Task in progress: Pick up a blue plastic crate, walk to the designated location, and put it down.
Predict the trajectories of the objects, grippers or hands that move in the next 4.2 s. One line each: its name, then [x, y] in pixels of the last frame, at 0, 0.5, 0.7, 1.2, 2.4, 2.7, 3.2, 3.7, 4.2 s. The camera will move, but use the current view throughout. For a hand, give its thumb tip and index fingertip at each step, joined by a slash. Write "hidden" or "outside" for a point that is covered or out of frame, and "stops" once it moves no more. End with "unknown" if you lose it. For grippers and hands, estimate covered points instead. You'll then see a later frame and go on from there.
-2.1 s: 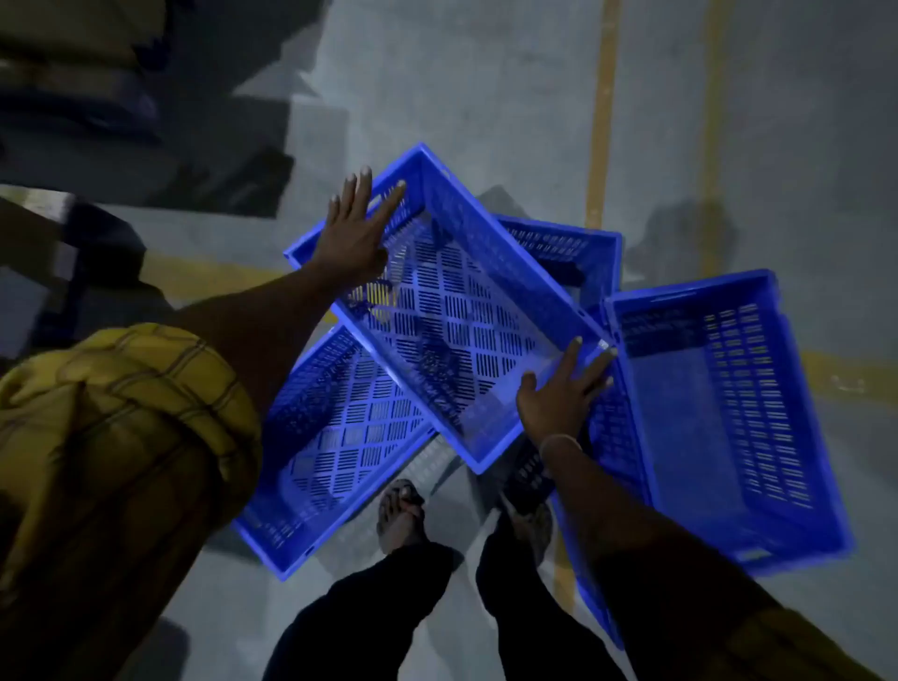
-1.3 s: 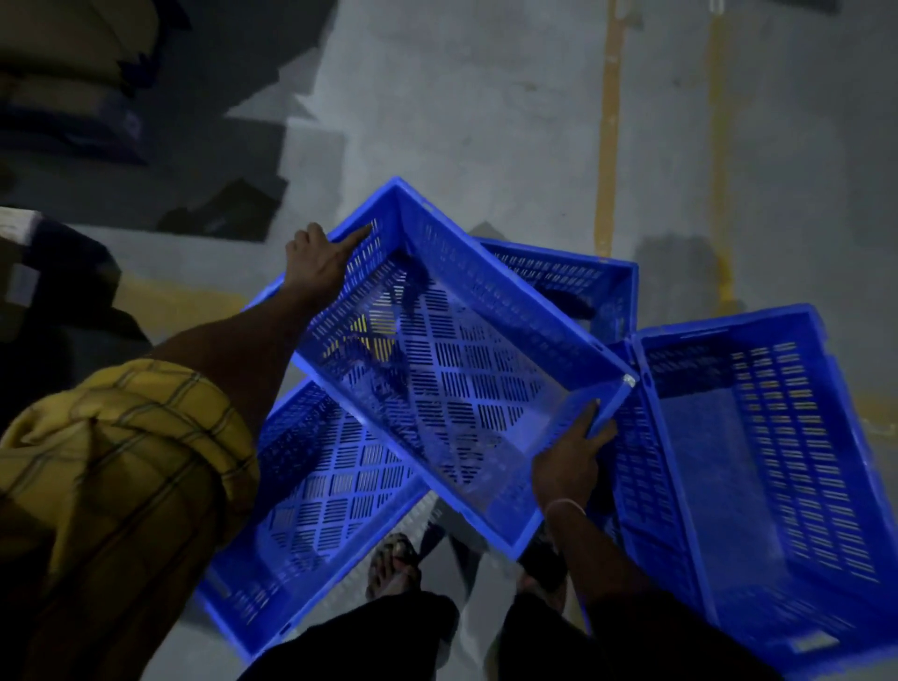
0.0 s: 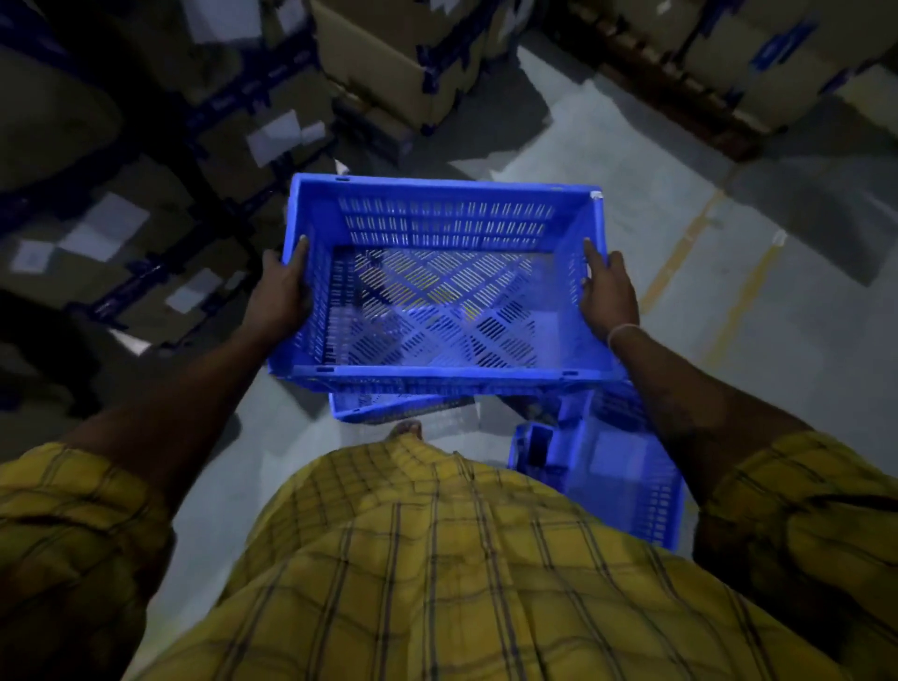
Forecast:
blue plastic crate with lattice bottom: [446, 285] [336, 388] [264, 447] outside outside outside hidden hidden hidden
left hand: [305, 292]/[299, 238] [171, 480]/[134, 434] [83, 596]/[36, 557] outside outside unknown
right hand: [591, 286]/[591, 245] [480, 302]/[458, 266] [406, 330]/[375, 296] [125, 538]/[69, 517] outside outside unknown

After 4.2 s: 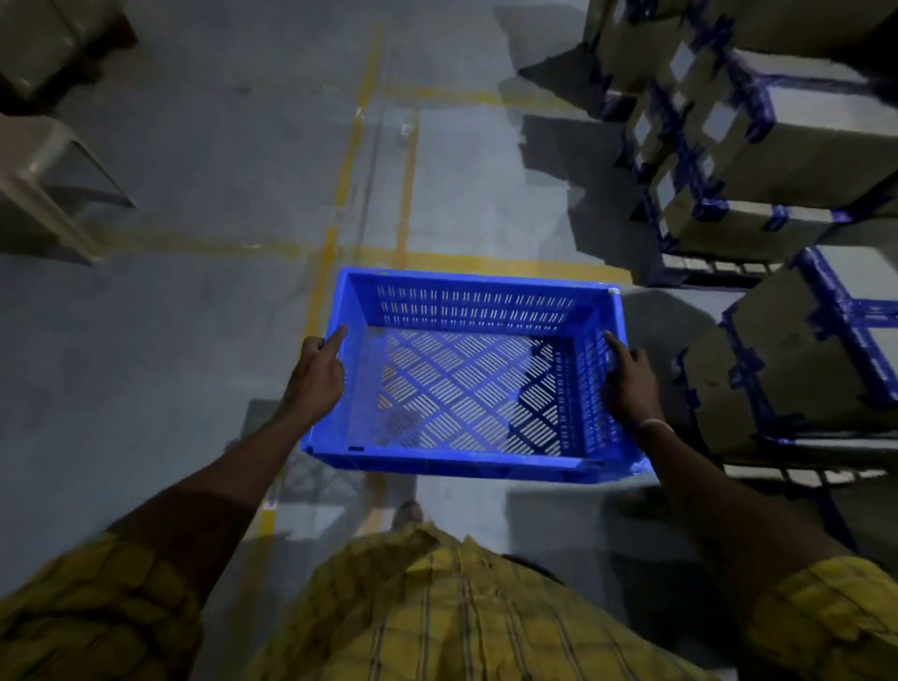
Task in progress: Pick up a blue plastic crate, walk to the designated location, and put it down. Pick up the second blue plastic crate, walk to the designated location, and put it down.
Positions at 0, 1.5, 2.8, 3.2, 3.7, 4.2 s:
blue plastic crate with lattice bottom: [477, 378] [464, 166] [460, 222] stops
left hand: [332, 364]/[339, 328] [396, 170]/[399, 154] [411, 227]/[412, 212] [428, 203]/[425, 194] [456, 122]/[457, 107] [474, 107]/[488, 94]
right hand: [616, 381]/[610, 337] [532, 180]/[533, 157] [505, 234]/[508, 215] [505, 215]/[507, 201] [517, 132]/[536, 126] [536, 145]/[567, 153]

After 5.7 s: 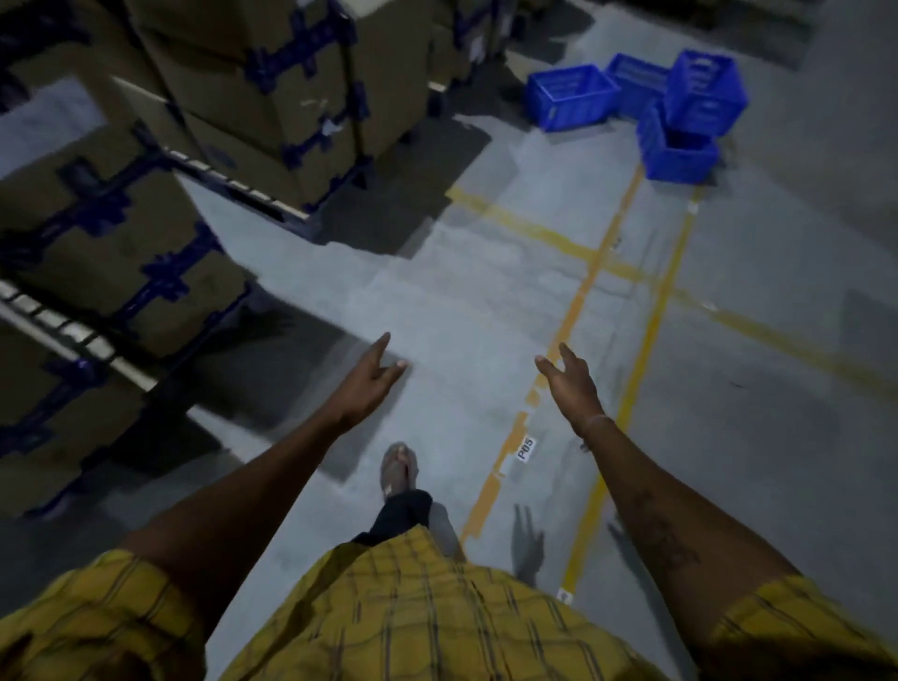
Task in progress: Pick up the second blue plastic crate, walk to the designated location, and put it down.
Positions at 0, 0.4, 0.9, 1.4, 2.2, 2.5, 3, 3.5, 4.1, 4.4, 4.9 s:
left hand: [407, 362]/[390, 334] [462, 232]/[451, 222] [548, 158]/[539, 149] [604, 76]/[593, 70] outside outside outside outside outside [727, 12]/[734, 13] [703, 60]/[718, 58]
right hand: [538, 357]/[561, 346] [580, 262]/[602, 264] [643, 183]/[661, 193] [686, 91]/[702, 101] [694, 19]/[707, 29] [713, 5]/[725, 17] outside outside [754, 7]/[762, 22] [737, 42]/[744, 56] [713, 95]/[723, 104]

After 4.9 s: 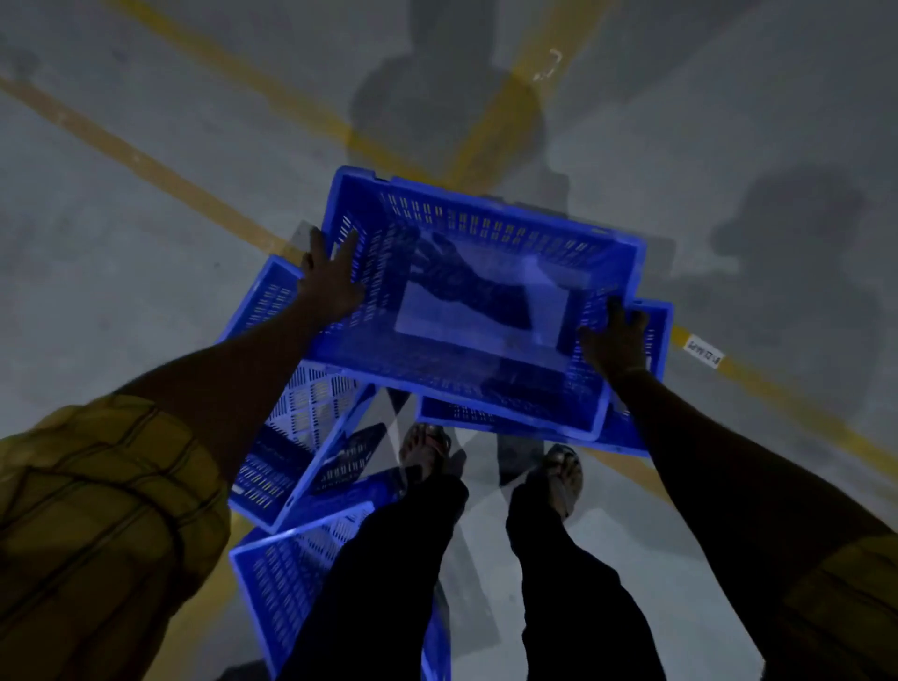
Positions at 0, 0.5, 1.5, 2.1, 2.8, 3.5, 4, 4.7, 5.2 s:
blue plastic crate with solid bottom: [474, 300] [475, 305] outside outside outside outside outside outside outside
left hand: [359, 287]/[352, 230] [327, 274]/[337, 216] [563, 222]/outside outside outside outside unknown
right hand: [581, 334]/[611, 304] [616, 340]/[631, 294] outside outside outside outside unknown

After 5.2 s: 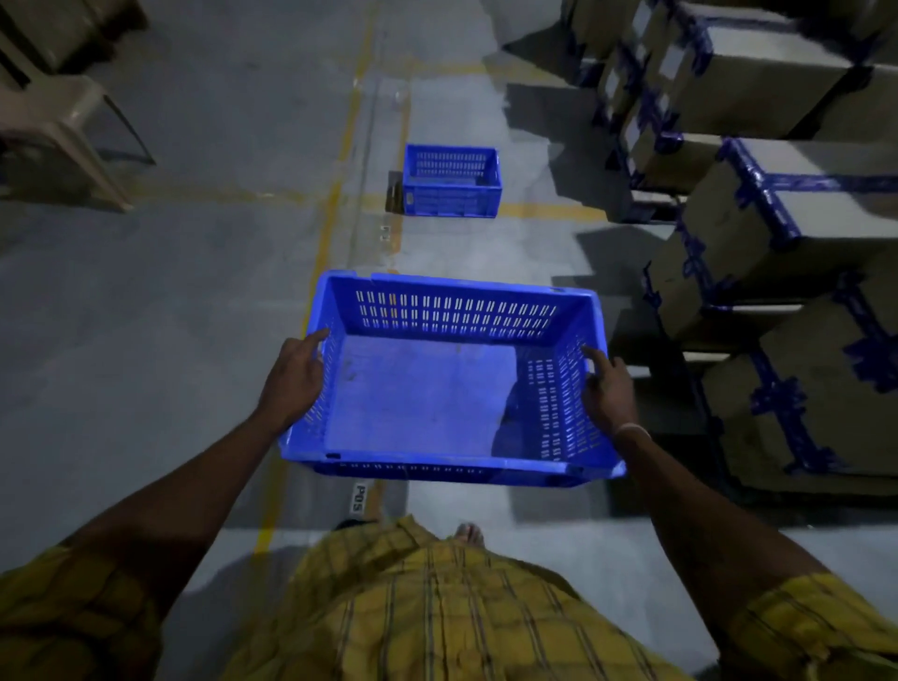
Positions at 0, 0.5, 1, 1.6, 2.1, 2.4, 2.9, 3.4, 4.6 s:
blue plastic crate with solid bottom: [453, 381] [448, 225] [447, 137] [468, 76] [458, 89] [458, 105] [457, 128] [455, 134] [456, 123]
left hand: [317, 361]/[325, 330] [345, 210]/[350, 186] [361, 119]/[366, 100] [393, 65]/[395, 53] [395, 81]/[393, 69] unknown
right hand: [594, 384]/[587, 355] [552, 225]/[550, 204] [537, 140]/[533, 125] [538, 77]/[536, 62] [515, 91]/[521, 72] unknown

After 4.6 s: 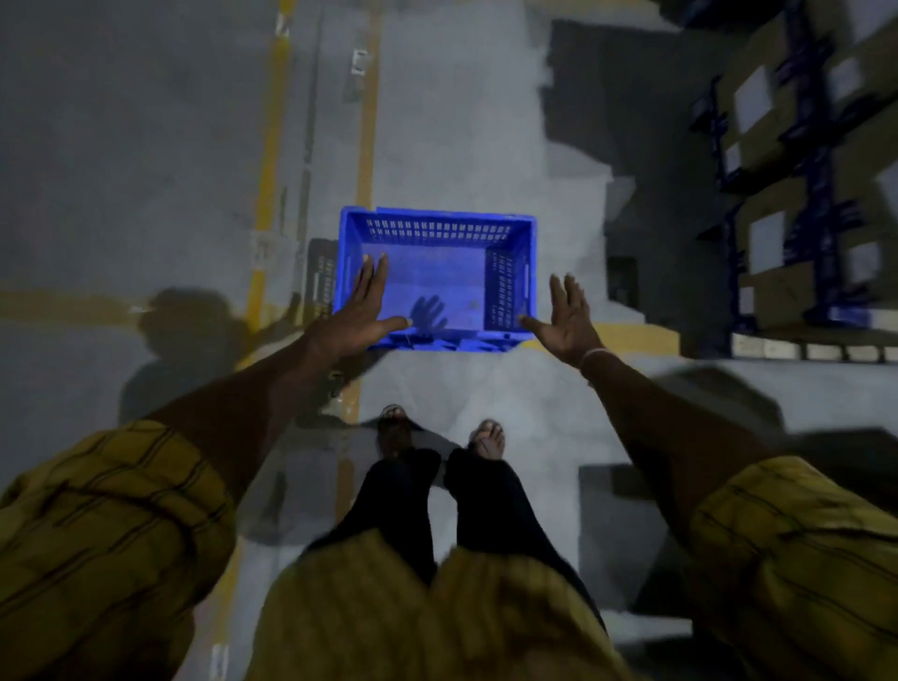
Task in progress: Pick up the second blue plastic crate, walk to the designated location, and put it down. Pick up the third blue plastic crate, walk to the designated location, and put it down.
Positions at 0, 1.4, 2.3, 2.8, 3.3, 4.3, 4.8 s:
left hand: [408, 322]/[385, 258] [509, 651]/[590, 577] outside outside outside outside outside
right hand: [519, 317]/[556, 279] outside outside outside outside outside outside

